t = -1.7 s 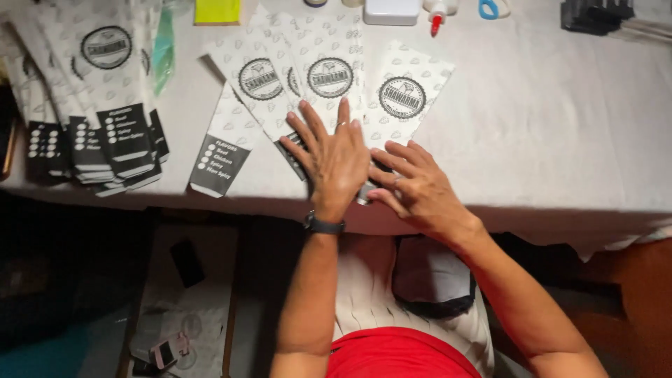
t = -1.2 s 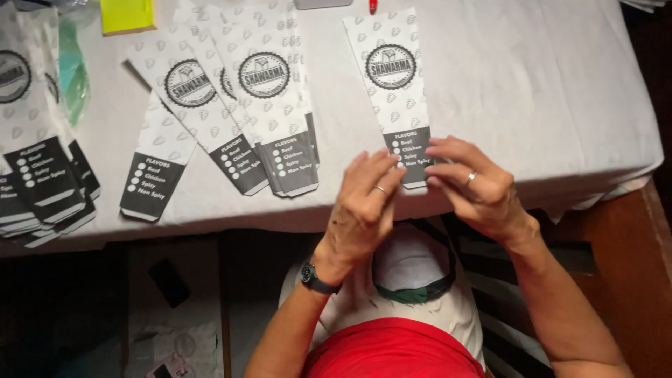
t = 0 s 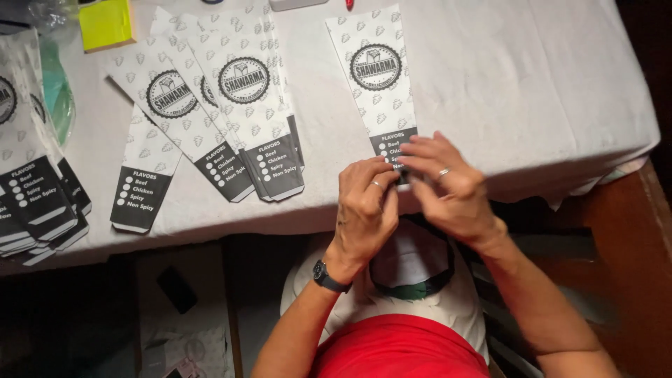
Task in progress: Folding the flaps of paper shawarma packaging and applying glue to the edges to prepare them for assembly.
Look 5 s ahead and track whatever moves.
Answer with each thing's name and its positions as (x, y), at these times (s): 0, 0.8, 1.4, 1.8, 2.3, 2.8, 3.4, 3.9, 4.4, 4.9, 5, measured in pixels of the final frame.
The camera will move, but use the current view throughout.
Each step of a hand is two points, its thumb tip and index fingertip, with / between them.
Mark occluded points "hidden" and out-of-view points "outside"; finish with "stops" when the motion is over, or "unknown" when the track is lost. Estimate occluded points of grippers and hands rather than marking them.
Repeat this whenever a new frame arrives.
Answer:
shawarma paper wrapper: (381, 94) (587, 57) (591, 55) (591, 55) (591, 55) (591, 55) (591, 55) (615, 53) stops
shawarma paper wrapper: (252, 105) (370, 89) (409, 82) (428, 81) (428, 83) (426, 83) (512, 68) (551, 61) (556, 61) (562, 62) (562, 62)
left hand: (393, 181)/(398, 174) (378, 205)/(396, 146) (419, 186)/(413, 164) (415, 191)/(392, 164) (442, 183)/(436, 173) (425, 176)/(434, 167) (509, 167)/(523, 136) (553, 159)/(566, 128) (567, 158)/(579, 126) (379, 192)/(378, 175) (385, 203)/(381, 179)
right hand: (414, 168)/(401, 160) (617, 140)/(600, 123) (438, 179)/(440, 168) (447, 180)/(449, 167) (451, 176)/(455, 173) (460, 169)/(462, 167) (610, 137)/(612, 120) (624, 134)/(627, 119) (631, 135)/(634, 120) (568, 167)/(568, 159) (495, 180)/(499, 179)

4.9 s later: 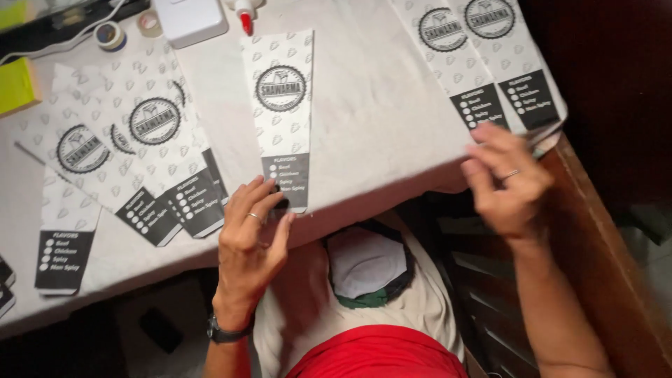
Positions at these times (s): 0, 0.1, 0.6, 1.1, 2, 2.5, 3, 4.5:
shawarma paper wrapper: (282, 116) (284, 114) (306, 107) (305, 105) (411, 65) (415, 65) stops
shawarma paper wrapper: (168, 146) (168, 146) (168, 146) (168, 146) (168, 146) (168, 146) (255, 121) (294, 104)
left hand: (292, 211)/(286, 194) (304, 219)/(293, 197) (342, 197)/(336, 184) (332, 187)/(332, 177) (429, 157)/(429, 128) (417, 162)/(420, 132) (298, 213)/(283, 154) (323, 195)/(324, 168)
right hand: (468, 156)/(466, 148) (401, 181)/(402, 179) (347, 191)/(349, 186) (349, 179)/(354, 177) (476, 129)/(478, 116) (478, 128)/(481, 116) (410, 155)/(406, 145) (395, 153)/(387, 146)

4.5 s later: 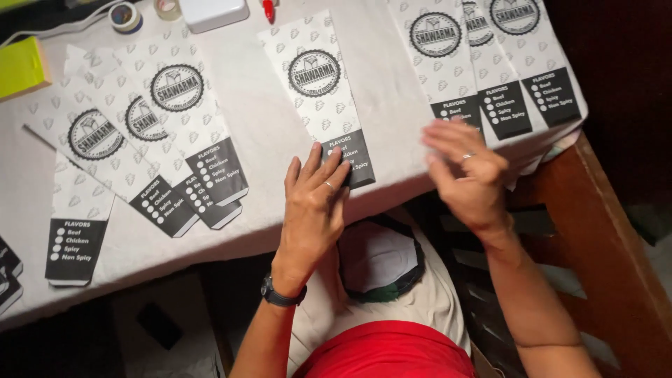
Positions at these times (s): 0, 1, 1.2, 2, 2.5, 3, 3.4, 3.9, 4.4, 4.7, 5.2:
shawarma paper wrapper: (323, 98) (401, 75) (402, 75) (408, 73) (401, 72) stops
shawarma paper wrapper: (189, 111) (189, 111) (189, 111) (189, 111) (189, 111) (268, 109) (282, 110) (292, 108) (296, 108) (335, 93) (354, 89)
left hand: (347, 191)/(350, 164) (413, 168)/(420, 140) (415, 167)/(421, 140) (427, 149)/(425, 126) (423, 153)/(418, 129) (338, 197)/(315, 163) (334, 207)/(323, 191) (325, 197)/(320, 193) (317, 197)/(318, 175) (358, 185)/(358, 162) (375, 176)/(377, 155)
right hand: (427, 150)/(419, 143) (502, 133)/(503, 114) (469, 143)/(467, 126) (474, 138)/(466, 131) (479, 138)/(466, 130) (357, 185)/(344, 174) (333, 202)/(329, 190) (334, 190)/(340, 189) (371, 173)/(363, 167) (418, 152)/(415, 138) (420, 155)/(417, 141)

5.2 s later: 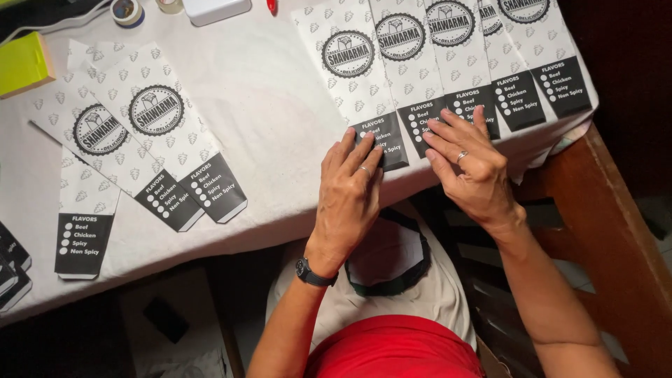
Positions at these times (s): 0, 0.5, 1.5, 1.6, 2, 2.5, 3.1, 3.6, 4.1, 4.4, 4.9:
shawarma paper wrapper: (174, 133) (172, 133) (306, 94) (306, 94) (305, 95) (307, 96) (302, 99) stops
shawarma paper wrapper: (121, 150) (121, 150) (121, 150) (121, 150) (121, 150) (121, 150) (121, 150) (226, 123) (223, 129) (225, 130) (338, 113)
shawarma paper wrapper: (88, 188) (88, 188) (88, 188) (88, 188) (88, 188) (88, 188) (88, 188) (199, 161) (209, 150) (210, 150) (126, 164)
left hand: (380, 169)/(381, 147) (244, 197)/(242, 161) (347, 192)/(337, 174) (349, 191)/(339, 173) (347, 191)/(338, 174) (341, 181)/(336, 176) (240, 192)/(238, 173) (298, 198)/(304, 169) (220, 175)/(173, 158) (209, 172)/(181, 164) (99, 210)/(77, 214)
right hand: (426, 147)/(422, 133) (391, 162)/(384, 147) (372, 165)/(367, 152) (372, 166)/(368, 152) (351, 185)/(349, 173) (349, 178)/(355, 175) (355, 174)/(347, 172) (358, 176)/(344, 173) (294, 216)/(282, 192) (292, 213)/(286, 207) (486, 83)/(507, 78)

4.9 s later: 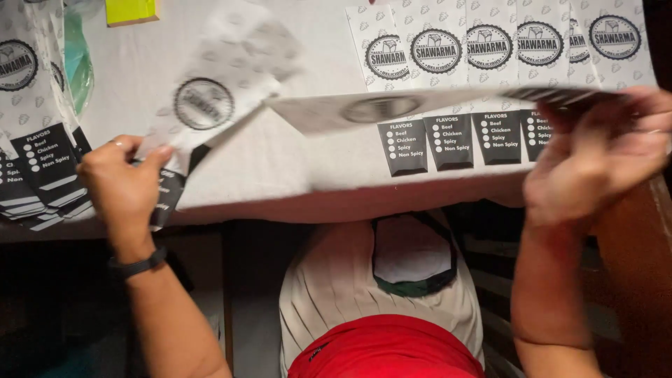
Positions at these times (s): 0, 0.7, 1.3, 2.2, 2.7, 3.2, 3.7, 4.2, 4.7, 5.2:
shawarma paper wrapper: (430, 103) (381, 98) (338, 94) (354, 90) (352, 91) (348, 89) (341, 91) stops
shawarma paper wrapper: (200, 113) (208, 123) (210, 127) (210, 127) (210, 127) (210, 127) (210, 127) (230, 139) (243, 142) (294, 135)
left hand: (172, 149)/(153, 147) (216, 138)/(203, 135) (358, 161)/(350, 149) (376, 165)/(358, 142) (373, 188)/(368, 177) (363, 176)/(361, 173) (242, 157)/(246, 143) (239, 171)/(196, 147) (245, 168)/(212, 157) (234, 162)/(234, 171)

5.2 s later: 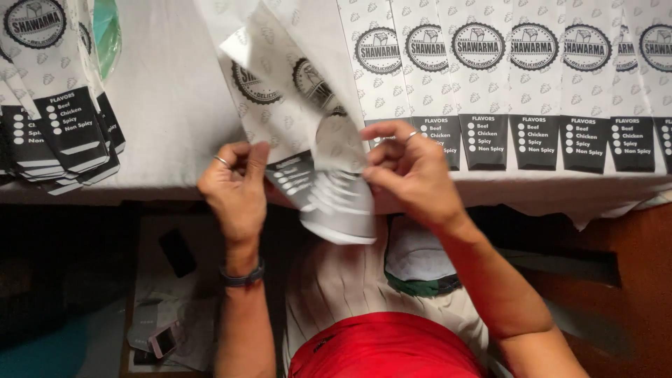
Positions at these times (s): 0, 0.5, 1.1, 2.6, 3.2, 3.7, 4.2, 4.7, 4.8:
shawarma paper wrapper: (326, 118) (411, 110) (336, 82) (332, 78) (339, 78) stops
shawarma paper wrapper: (268, 109) (181, 105) (244, 83) (247, 84) (247, 84) (247, 84) (247, 82) (298, 76) (298, 76)
left hand: (260, 141)/(258, 151) (144, 112)/(140, 116) (240, 110)/(230, 118) (361, 177)/(359, 163) (349, 183)/(345, 170) (340, 167)/(342, 162) (271, 159)/(275, 134) (317, 158)/(315, 136) (317, 161)/(310, 144)
right hand: (363, 172)/(363, 135) (465, 116)/(466, 99) (367, 102)/(368, 94) (372, 169)/(374, 156) (358, 176)/(358, 173) (361, 165)/(362, 165) (362, 168)/(350, 163) stops

